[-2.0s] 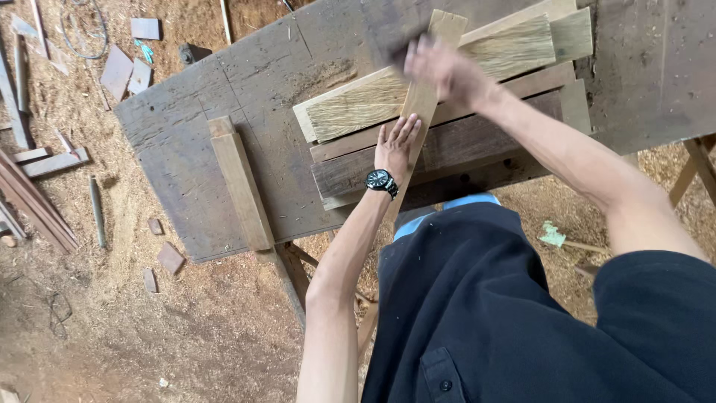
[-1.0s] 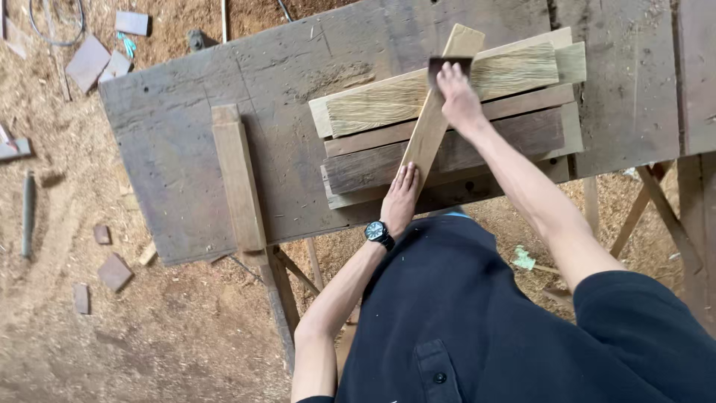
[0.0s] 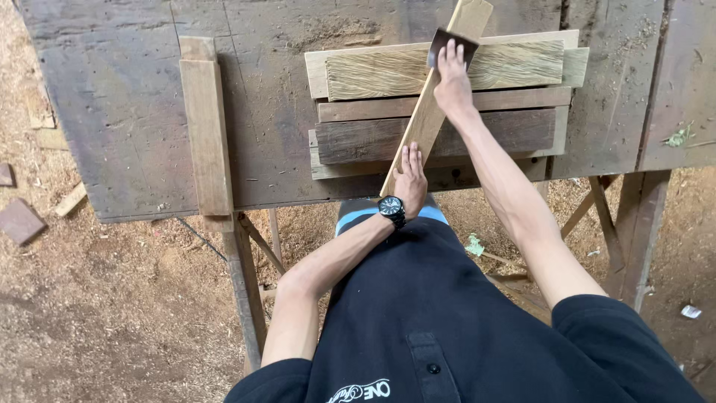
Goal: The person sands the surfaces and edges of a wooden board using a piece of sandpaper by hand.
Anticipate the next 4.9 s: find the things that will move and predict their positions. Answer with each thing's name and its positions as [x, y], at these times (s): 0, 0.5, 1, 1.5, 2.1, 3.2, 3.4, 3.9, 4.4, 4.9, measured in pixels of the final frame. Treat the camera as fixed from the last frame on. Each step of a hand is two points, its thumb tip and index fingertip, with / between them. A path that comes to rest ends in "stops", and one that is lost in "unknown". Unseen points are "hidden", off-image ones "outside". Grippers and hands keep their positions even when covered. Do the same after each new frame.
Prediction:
light wooden board: [432, 103] [437, 92] [438, 97] [439, 102] [417, 103] [430, 105] [433, 104] [433, 102] [433, 108] [389, 154]
dark sandpaper piece: [452, 50] [436, 104] [462, 25] [468, 9] [439, 76] [465, 13] [452, 51] [449, 59] [442, 63] [394, 115]
left hand: [414, 178]/[417, 152] [427, 176]/[421, 150] [440, 182]/[421, 148] [452, 186]/[424, 154] [427, 172]/[411, 159] [429, 176]/[417, 156] [429, 175]/[418, 157] [433, 175]/[419, 158] [439, 170]/[416, 148] [393, 203]/[385, 194]
right hand: [451, 79]/[444, 46] [427, 133]/[428, 101] [451, 48]/[454, 16] [455, 33]/[460, 6] [438, 99]/[434, 69] [458, 38]/[459, 8] [449, 75]/[445, 47] [453, 89]/[440, 57] [446, 84]/[433, 61] [406, 137]/[388, 119]

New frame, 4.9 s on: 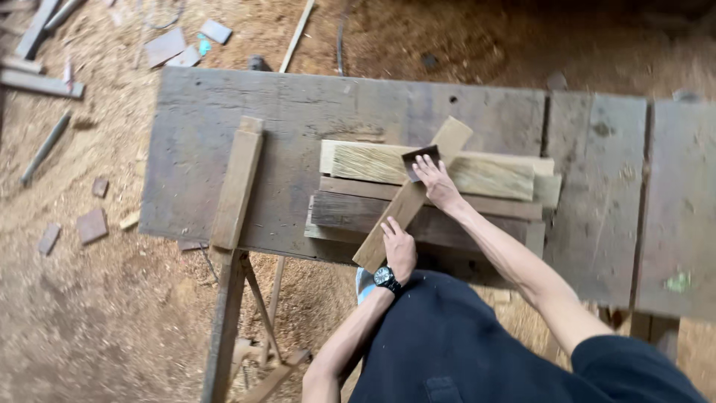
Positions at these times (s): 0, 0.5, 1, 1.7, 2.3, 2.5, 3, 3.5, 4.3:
light wooden board: [411, 196] [407, 153] [402, 143] [414, 142] [422, 137] [428, 135] stops
dark sandpaper piece: [422, 162] [431, 133] [527, 161] [502, 201] [431, 158] [433, 153] [446, 82] [442, 138] [436, 145]
left hand: [406, 243]/[399, 232] [405, 191]/[382, 156] [380, 170]/[392, 128] [415, 114]/[438, 124] [408, 191]/[410, 163] [410, 188]/[416, 167] [410, 183]/[419, 161] [419, 187]/[423, 164] [418, 187]/[420, 163]
right hand: [430, 184]/[415, 165] [433, 154]/[422, 136] [523, 165]/[517, 171] [500, 207]/[505, 194] [431, 180]/[425, 162] [427, 175]/[422, 154] [445, 93]/[433, 71] [441, 160]/[432, 138] [431, 163]/[425, 143]

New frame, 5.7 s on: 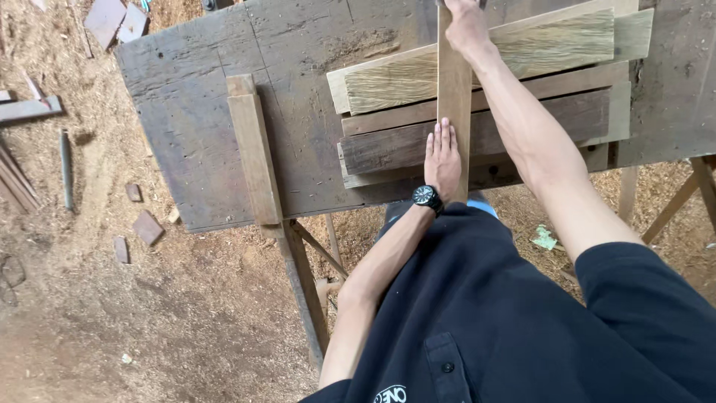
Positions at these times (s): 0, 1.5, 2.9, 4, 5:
light wooden board: [454, 96] [444, 57] [439, 82] [441, 74] [441, 84]
dark sandpaper piece: [459, 3] [459, 75] outside [445, 51] [452, 13]
left hand: [448, 151]/[450, 122] [447, 152]/[447, 123] [445, 128]/[448, 126] [437, 132]/[443, 100] [428, 136]/[444, 98]
right hand: [463, 26]/[444, 5] [464, 101]/[444, 81] [444, 24]/outside [442, 79]/[430, 53] [446, 40]/[436, 15]

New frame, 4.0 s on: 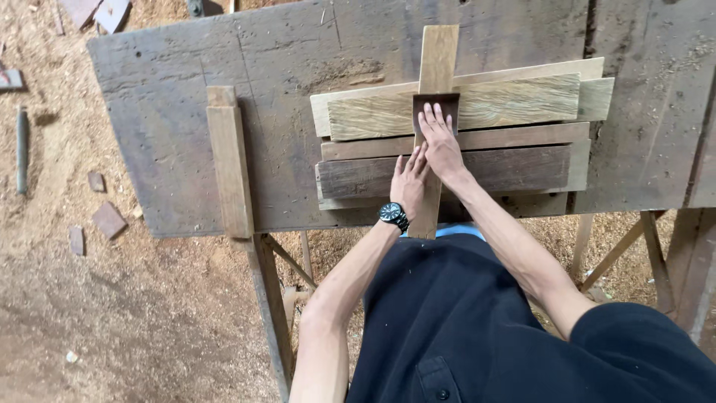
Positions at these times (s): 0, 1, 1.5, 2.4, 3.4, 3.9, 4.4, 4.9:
light wooden board: [430, 132] [429, 142] [433, 138] [431, 134] [442, 127] [438, 141] [434, 144] [417, 156]
dark sandpaper piece: [435, 113] [444, 80] [438, 136] [443, 113] [448, 34] [458, 128] [467, 177] [423, 188]
left hand: [421, 184]/[429, 156] [412, 186]/[430, 155] [425, 186]/[432, 158] [423, 181]/[433, 154] [422, 171]/[445, 145] [431, 189]/[437, 152] [438, 219]/[420, 177] [418, 219]/[404, 182]
right hand: [430, 138]/[421, 113] [437, 102]/[429, 79] [430, 159]/[425, 139] [434, 139]/[429, 115] [446, 49]/[432, 39] [460, 146]/[447, 132] [474, 192]/[471, 182] [431, 211]/[415, 194]

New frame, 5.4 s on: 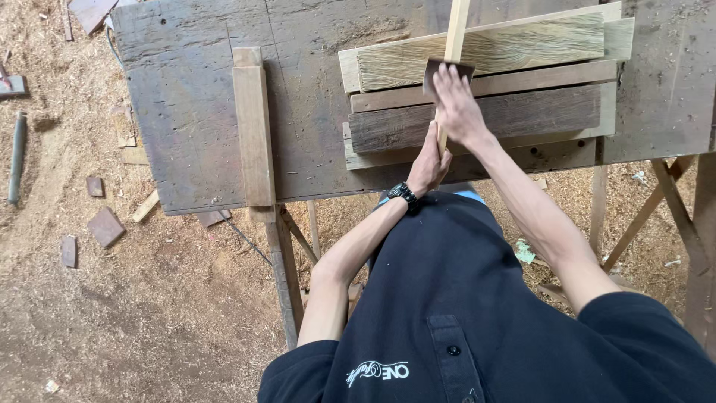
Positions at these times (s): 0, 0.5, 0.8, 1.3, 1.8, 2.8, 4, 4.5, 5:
light wooden board: [450, 78] [455, 63] [438, 68] [446, 73] [445, 76] [434, 88] [442, 61] [450, 60] [452, 61]
dark sandpaper piece: [447, 76] [460, 88] [448, 35] [476, 51] [468, 38] [444, 88] [455, 43] outside outside
left hand: [447, 152]/[429, 121] [465, 134]/[453, 107] [448, 131]/[428, 104] [450, 134]/[441, 100] [444, 136]/[434, 104] [435, 140]/[422, 111] [441, 135]/[433, 96] [449, 130]/[442, 92] [452, 132]/[441, 97]
right hand: [439, 98]/[436, 72] [448, 112]/[450, 90] [438, 52]/[438, 32] [496, 49]/[506, 26] [481, 55]/[484, 50] [435, 105]/[448, 82] [445, 64]/[450, 36] outside outside

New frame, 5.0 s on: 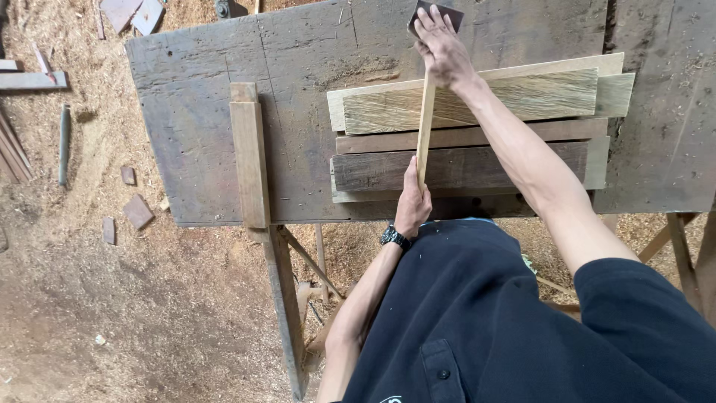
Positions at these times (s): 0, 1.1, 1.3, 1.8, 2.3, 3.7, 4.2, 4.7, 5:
light wooden board: [426, 121] [427, 110] [421, 111] [421, 108] [422, 109] [421, 112] [420, 110] [422, 106] [419, 112]
dark sandpaper piece: [434, 21] [450, 8] [429, 4] [425, 4] [437, 4] [434, 1] outside outside [419, 14]
right hand: [418, 43]/[412, 20] [433, 13]/outside [433, 10]/[429, 8] [425, 15]/[424, 1] [431, 20]/[430, 4] [424, 27]/[424, 4] [428, 11]/outside outside [436, 19]/[429, 11]

